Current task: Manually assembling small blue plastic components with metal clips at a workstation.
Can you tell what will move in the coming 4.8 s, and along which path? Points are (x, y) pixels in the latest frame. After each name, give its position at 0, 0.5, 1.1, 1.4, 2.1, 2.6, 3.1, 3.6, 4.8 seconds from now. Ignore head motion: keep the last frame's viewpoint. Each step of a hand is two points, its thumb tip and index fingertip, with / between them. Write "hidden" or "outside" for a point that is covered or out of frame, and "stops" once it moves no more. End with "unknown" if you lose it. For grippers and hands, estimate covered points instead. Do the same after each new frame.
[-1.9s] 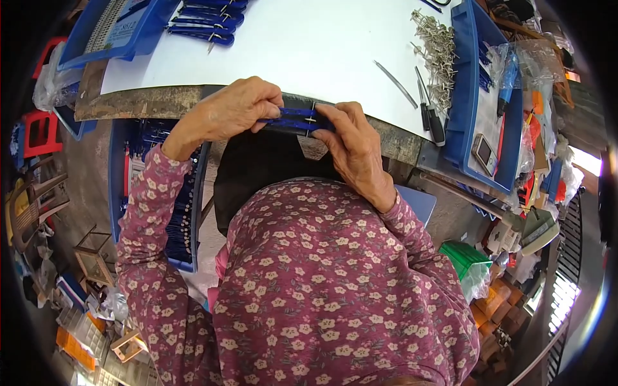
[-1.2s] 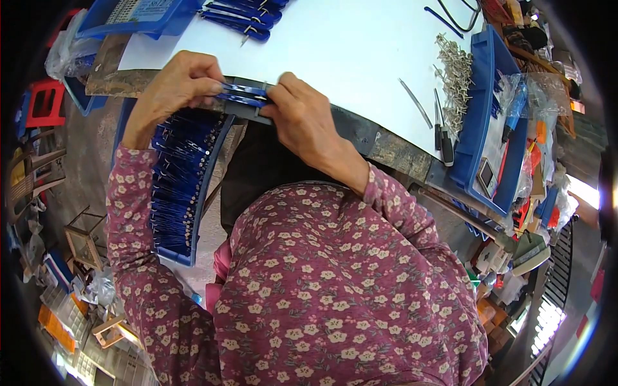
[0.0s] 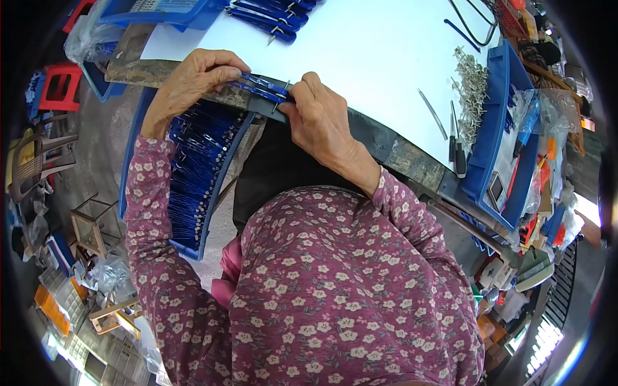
blue two-legged compass assembly: (261, 88) (237, 79) (266, 86) (336, 61) (342, 61) (329, 49) (294, 15) (271, 9) hidden
left hand: (241, 78)/(245, 76) (223, 81)/(230, 70) (253, 110)/(255, 105) (342, 89)/(335, 82) (347, 81)/(342, 76) (309, 62)/(313, 63) (244, 20)/(256, 20) (263, 37)/(269, 32) outside
right hand: (286, 108)/(295, 98) (270, 99)/(276, 88) (294, 79)/(298, 60) (361, 33)/(346, 27) (354, 16)/(344, 28) (361, 22)/(360, 34) (330, 23)/(327, 34) (298, 13)/(304, 28) (324, 59)/(322, 70)

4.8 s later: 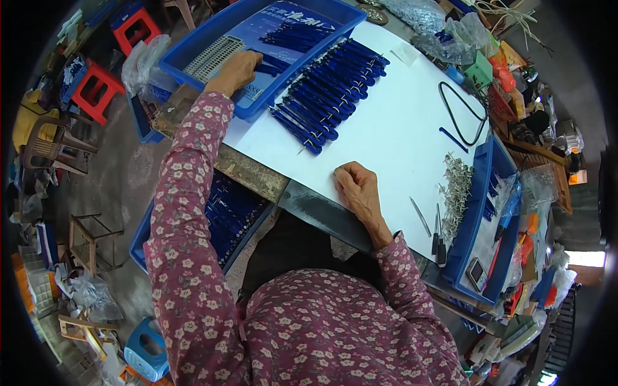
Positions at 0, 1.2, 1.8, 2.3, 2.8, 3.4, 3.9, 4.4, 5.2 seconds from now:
single blue plastic compass leg: (263, 68) (316, 99) (386, 215) (388, 211) (395, 203) (392, 206) (393, 209) (391, 214) (389, 215)
metal threaded pin with thumbwheel: hidden hidden hidden hidden (440, 192) (410, 207) (408, 208) (409, 212) (405, 215)
left hand: (251, 68)/(258, 63) (317, 80)/(319, 66) (390, 201)/(396, 203) (392, 195)/(398, 198) (393, 186)/(404, 190) (395, 190)/(404, 195) (397, 195)/(403, 199) (402, 203)/(404, 203) (400, 205)/(402, 206)
right hand: (341, 170)/(338, 178) (364, 212)/(361, 210) (434, 218)/(433, 216) (439, 190)/(440, 186) (440, 193)/(438, 190) (409, 211)/(404, 202) (410, 212)/(402, 206) (412, 215)/(403, 210) (407, 218)/(399, 214)

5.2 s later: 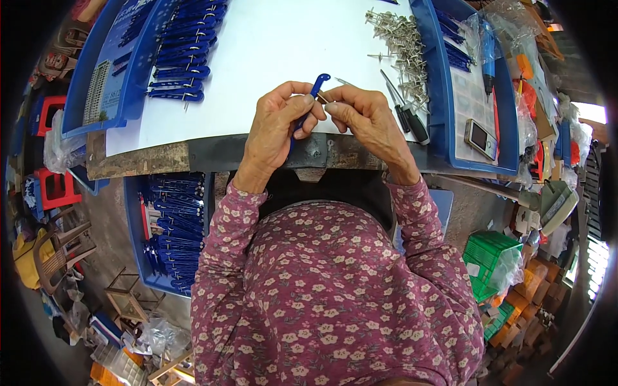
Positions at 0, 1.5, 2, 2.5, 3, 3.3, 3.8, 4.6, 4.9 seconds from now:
single blue plastic compass leg: (304, 114) (304, 102) (308, 103) (305, 102) (305, 105) (304, 105) (294, 101) (287, 119) (287, 118)
metal threaded pin with thumbwheel: (327, 103) (319, 112) (324, 112) (321, 115) (319, 120) (317, 117) (309, 114) (307, 110) (325, 108)
left hand: (310, 95)/(318, 94) (313, 107)/(320, 104) (318, 108)/(323, 110) (316, 107)/(320, 111) (314, 110)/(318, 117) (312, 111)/(317, 119) (302, 106)/(309, 113) (288, 102)/(303, 105) (278, 97)/(300, 97)
right hand: (329, 105)/(321, 105) (319, 115)/(318, 109) (323, 119)/(332, 106) (329, 112)/(319, 128) (320, 121)/(316, 119) (321, 116)/(314, 125) (314, 115)/(304, 126) (302, 117)/(304, 99) (318, 111)/(316, 103)

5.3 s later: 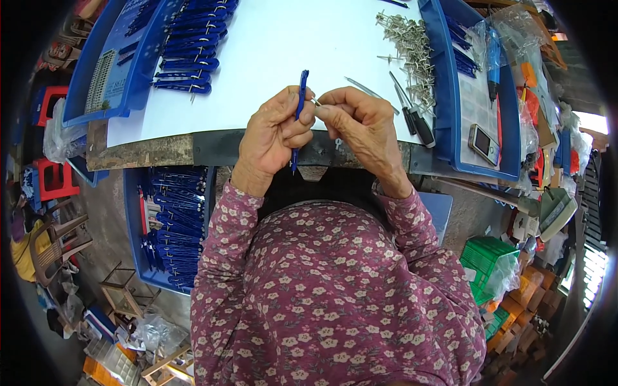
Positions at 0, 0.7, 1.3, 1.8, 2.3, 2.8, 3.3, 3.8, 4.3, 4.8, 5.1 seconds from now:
single blue plastic compass leg: (298, 114) (305, 118) (308, 121) (319, 108) (321, 111) (312, 110) (290, 109) (292, 109) (296, 107) (298, 108) (305, 101)
metal threaded pin with thumbwheel: (318, 104) (323, 109) (325, 114) (328, 115) (332, 122) (328, 126) (306, 123) (309, 125) (312, 124) (314, 125) (322, 118)
left hand: (291, 93)/(309, 96) (305, 98)/(317, 101) (310, 103)/(320, 106) (320, 111)/(326, 110) (327, 118)/(331, 121) (320, 117)/(322, 121) (299, 116)/(303, 117) (298, 116)/(301, 116) (301, 116)/(304, 117) (302, 118)/(304, 117) (314, 109)/(317, 111)
right hand: (321, 108)/(319, 109) (325, 111)/(323, 115) (327, 115)/(326, 118) (329, 119)/(328, 119) (332, 126)/(334, 122) (325, 135)/(337, 115) unknown

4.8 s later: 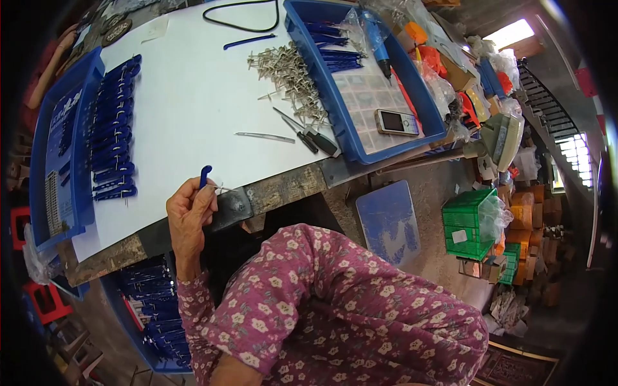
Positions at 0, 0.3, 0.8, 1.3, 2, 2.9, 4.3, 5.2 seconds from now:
single blue plastic compass leg: (203, 180) (203, 173) (214, 178) (222, 183) (220, 186) (224, 188) (222, 192) (229, 192)
metal threaded pin with thumbwheel: (221, 188) (223, 180) (235, 186) (239, 194) (239, 195) stops
left hand: (209, 187)/(212, 185) (212, 177)/(217, 177) (220, 182)/(228, 182) (230, 187)/(237, 191) (226, 190)/(234, 193) (230, 191)/(237, 195) (228, 197)/(235, 199) (233, 197)/(239, 192)
right hand: outside outside (244, 182)/(241, 193) (246, 189)/(245, 209) (244, 188)/(244, 210) (246, 185)/(244, 212) (245, 190)/(242, 218) (241, 200)/(238, 203)

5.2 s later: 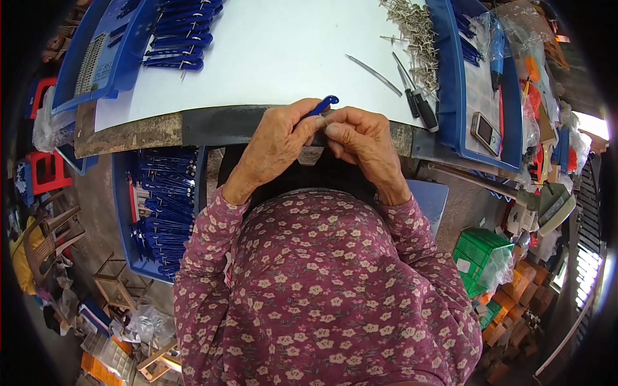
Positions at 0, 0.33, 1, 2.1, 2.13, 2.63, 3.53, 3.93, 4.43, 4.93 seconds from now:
single blue plastic compass leg: (318, 110) (317, 105) (318, 122) (319, 116) (318, 115) (306, 108) (335, 95) (320, 80) (306, 105) (328, 78)
metal threaded pin with thumbwheel: (325, 123) (324, 118) hidden (330, 128) (328, 125) (338, 89) (354, 76) (360, 74) hidden hidden
left hand: (322, 117)/(326, 116) (317, 113)/(320, 110) (321, 130)/(315, 118) (314, 123)/(315, 122) (313, 122)/(315, 121) (303, 94)/(314, 89) (338, 65)/(333, 12) (312, 65)/(316, 25) (318, 55)/(319, 29) (335, 89)/(335, 85)
right hand: (330, 124)/(321, 126) (328, 122)/(321, 121) (316, 131)/(318, 118) (341, 123)/(327, 134) (338, 124)/(326, 133) (341, 95)/(342, 87) (349, 96)/(353, 73) (349, 101)/(357, 73) (324, 134)/(332, 117) (340, 118)/(347, 107)

